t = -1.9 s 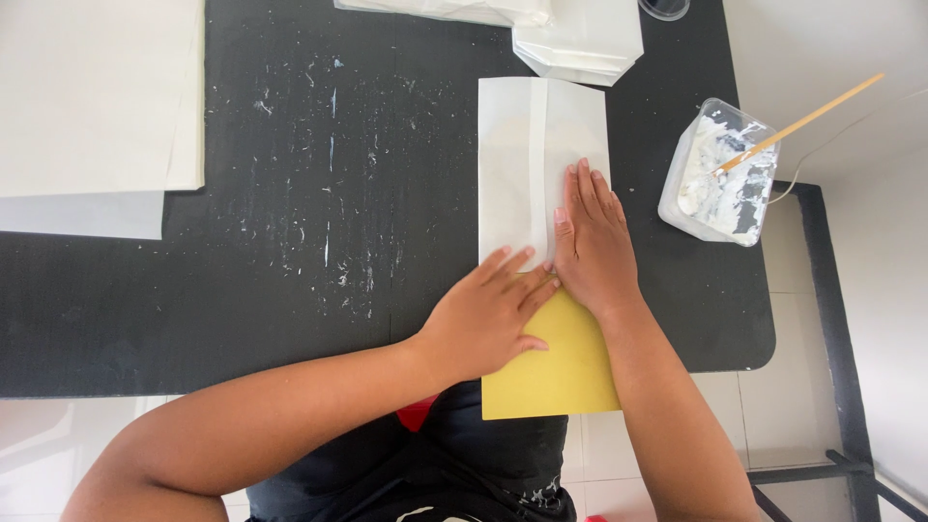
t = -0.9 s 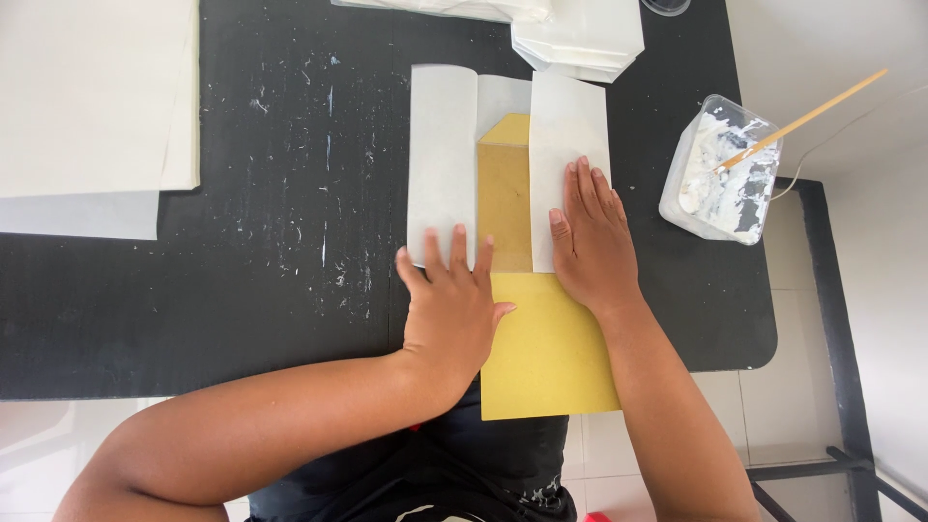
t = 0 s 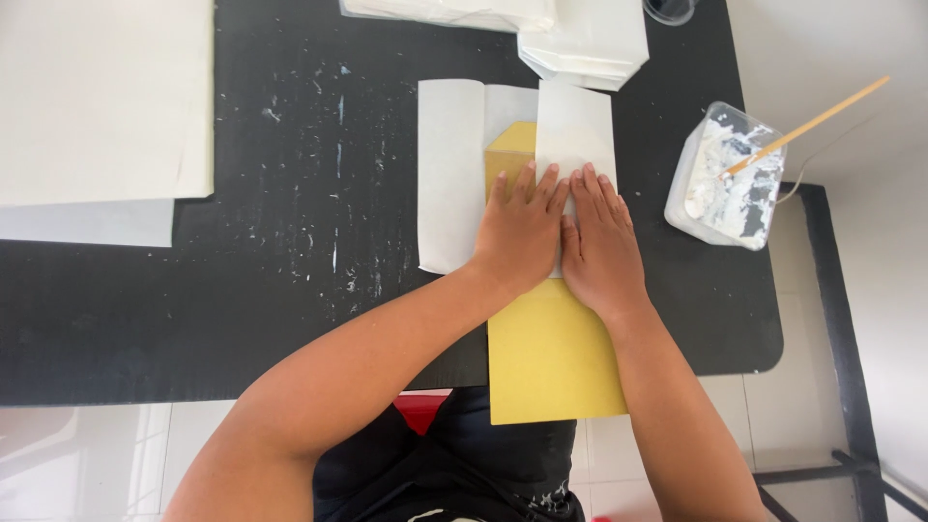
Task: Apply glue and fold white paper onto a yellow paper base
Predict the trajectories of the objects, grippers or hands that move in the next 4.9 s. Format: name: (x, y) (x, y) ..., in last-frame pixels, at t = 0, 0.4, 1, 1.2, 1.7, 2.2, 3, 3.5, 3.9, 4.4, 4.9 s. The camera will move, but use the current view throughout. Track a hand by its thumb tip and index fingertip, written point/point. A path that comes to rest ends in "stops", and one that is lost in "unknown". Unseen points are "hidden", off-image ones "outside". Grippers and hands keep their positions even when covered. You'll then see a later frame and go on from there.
wooden glue stick: (806, 126) (806, 126) (806, 126) (806, 126) (847, 145) (877, 131) outside outside (926, 127) (902, 141) (656, 81)
left hand: (560, 223)/(566, 183) (559, 237)/(567, 194) (558, 238)/(569, 195) (558, 237)/(570, 194) (560, 238)/(570, 194) (557, 235)/(567, 192) (556, 237)/(562, 191) (553, 237)/(558, 201) (570, 246)/(555, 206) (576, 259)/(551, 196) (580, 263)/(550, 192)
right hand: (567, 221)/(573, 177) (611, 196)/(620, 153) (861, 132)/(829, 127) (828, 125)/(813, 111) (911, 119)/(906, 121) outside outside (926, 132)/outside outside outside (715, 42)/(736, 34)

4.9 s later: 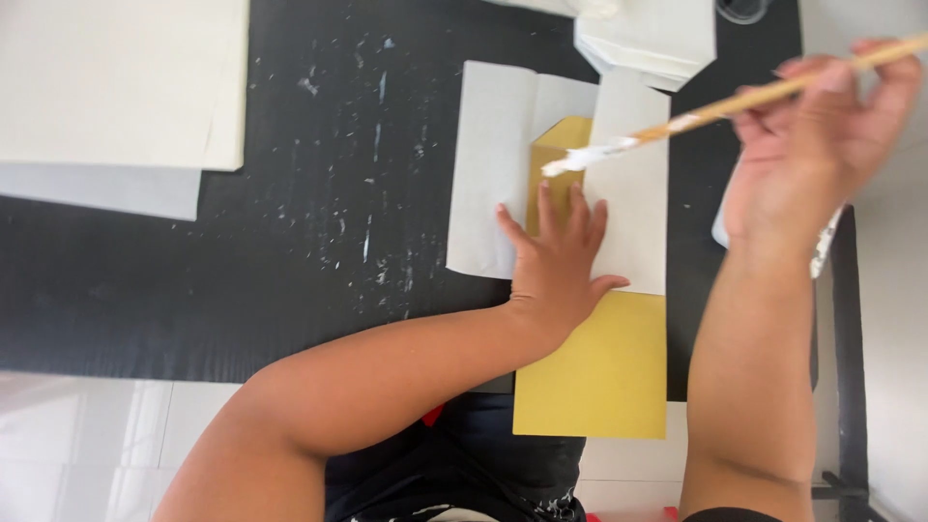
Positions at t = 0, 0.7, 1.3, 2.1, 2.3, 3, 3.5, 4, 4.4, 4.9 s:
wooden glue stick: (754, 99) (569, 114) (565, 115) (562, 118) (571, 113) (567, 114) (592, 102) (588, 102) (594, 101) (596, 97)
right hand: (832, 63)/(855, 55) (579, 101)/(592, 75) (570, 104)/(583, 82) (563, 107)/(575, 89) (579, 98)/(592, 81) (575, 101)/(589, 83) (605, 86)/(620, 69) (600, 89)/(614, 69) (606, 85)/(623, 65) (607, 85)/(624, 67)

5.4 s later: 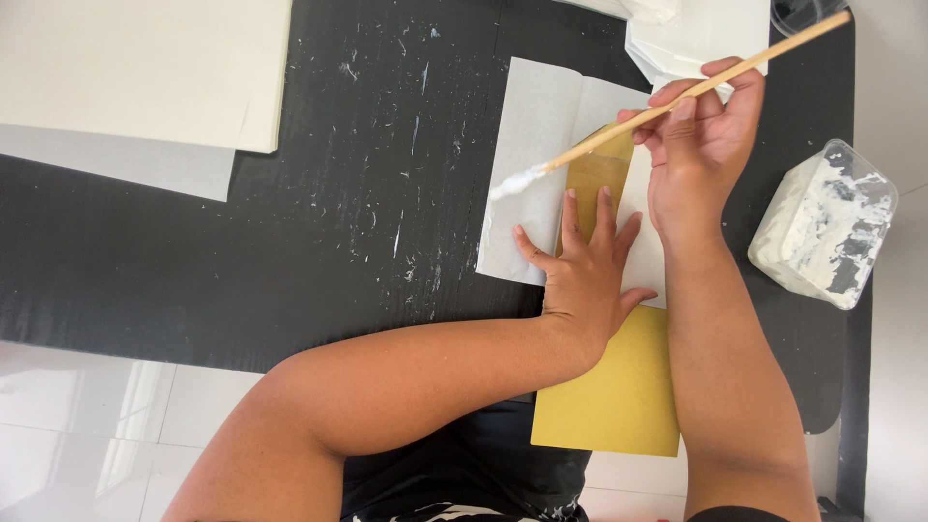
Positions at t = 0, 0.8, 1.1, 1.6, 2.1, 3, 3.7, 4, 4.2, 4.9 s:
wooden glue stick: (671, 104) (673, 103) (674, 98) (668, 86) (668, 92) (676, 81) (673, 80) (678, 85) (687, 79) (611, 38)
right hand: (676, 94)/(696, 82) (684, 93)/(704, 80) (690, 83)/(710, 80) (683, 66)/(702, 74) (682, 70)/(704, 77) (689, 67)/(713, 73) (686, 64)/(712, 66) (692, 69)/(719, 71) (701, 64)/(728, 63) outside

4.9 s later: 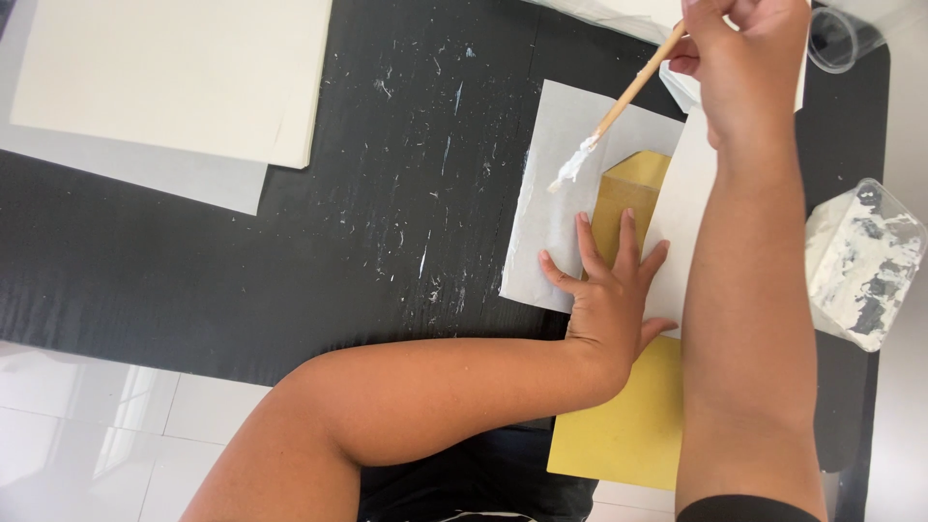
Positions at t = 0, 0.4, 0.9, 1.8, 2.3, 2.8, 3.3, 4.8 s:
wooden glue stick: (651, 67) (633, 57) (636, 54) (643, 54) (654, 50) (666, 38) (664, 42) hidden
right hand: outside/(703, 18) (660, 2)/(660, 10) (668, 8)/(669, 18) (673, 8)/(675, 20) (694, 12)/(687, 23) outside outside unknown

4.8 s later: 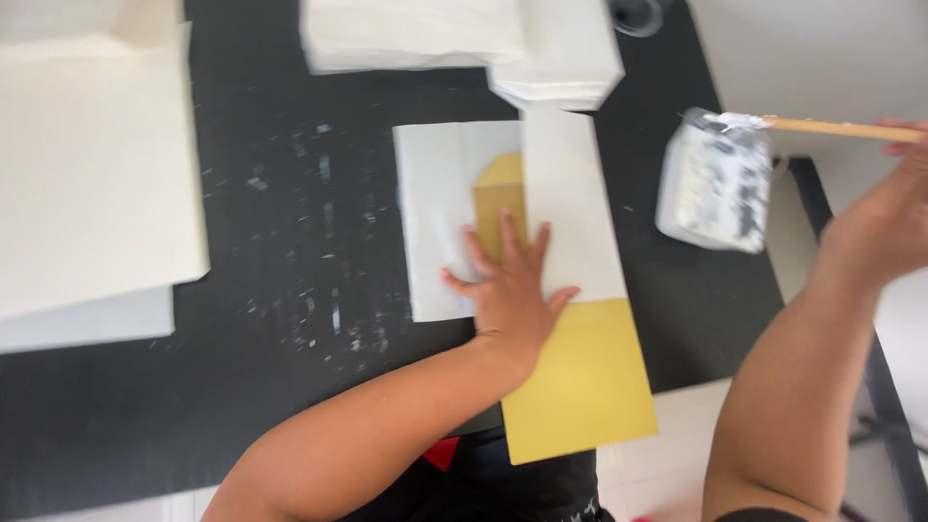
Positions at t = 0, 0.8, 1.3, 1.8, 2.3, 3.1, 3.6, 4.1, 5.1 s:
wooden glue stick: hidden (907, 232) (895, 193) (905, 208) (765, 98) (480, 55) (482, 56) (490, 53) (487, 67)

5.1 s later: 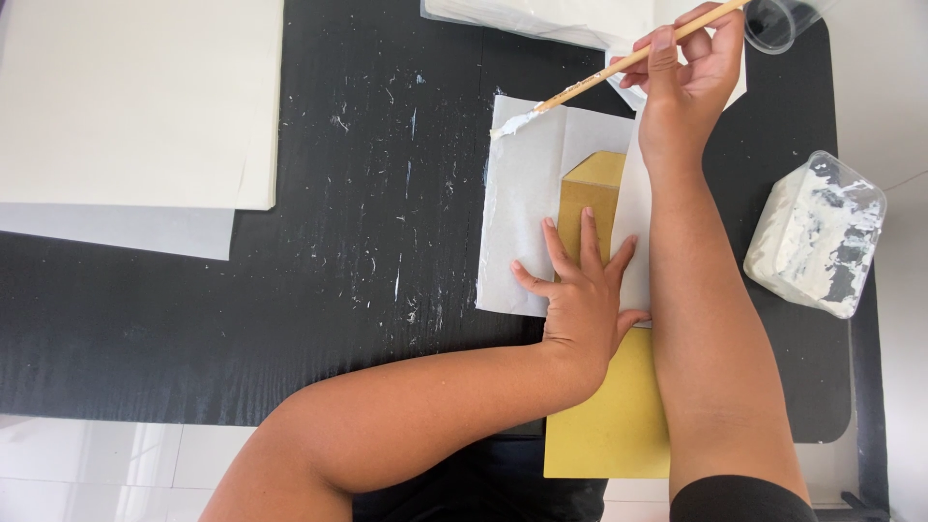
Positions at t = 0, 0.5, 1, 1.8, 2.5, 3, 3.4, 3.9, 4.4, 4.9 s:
white paper sheet: (557, 206) (557, 206) (557, 206) (557, 206) (557, 206) (557, 206) (583, 204) (590, 210) (612, 218) (606, 212)
wooden glue stick: (638, 57) (812, 53) outside (926, 210) stops
left hand: (646, 310)/(635, 235) (648, 311)/(636, 236) (643, 313)/(633, 239) (641, 313)/(632, 241) (637, 306)/(627, 235) (625, 174)/(595, 127) (563, 112)/(554, 108) (530, 129)/(512, 56) (573, 323)/(467, 214) (569, 324)/(498, 246)
right hand: (666, 24)/(683, 24) outside outside (816, 171)/(803, 147) (642, 186)/(652, 136) (641, 188)/(656, 138) (636, 187)/(659, 136) (636, 185)/(660, 134) (652, 184)/(659, 134) (669, 187)/(666, 133)

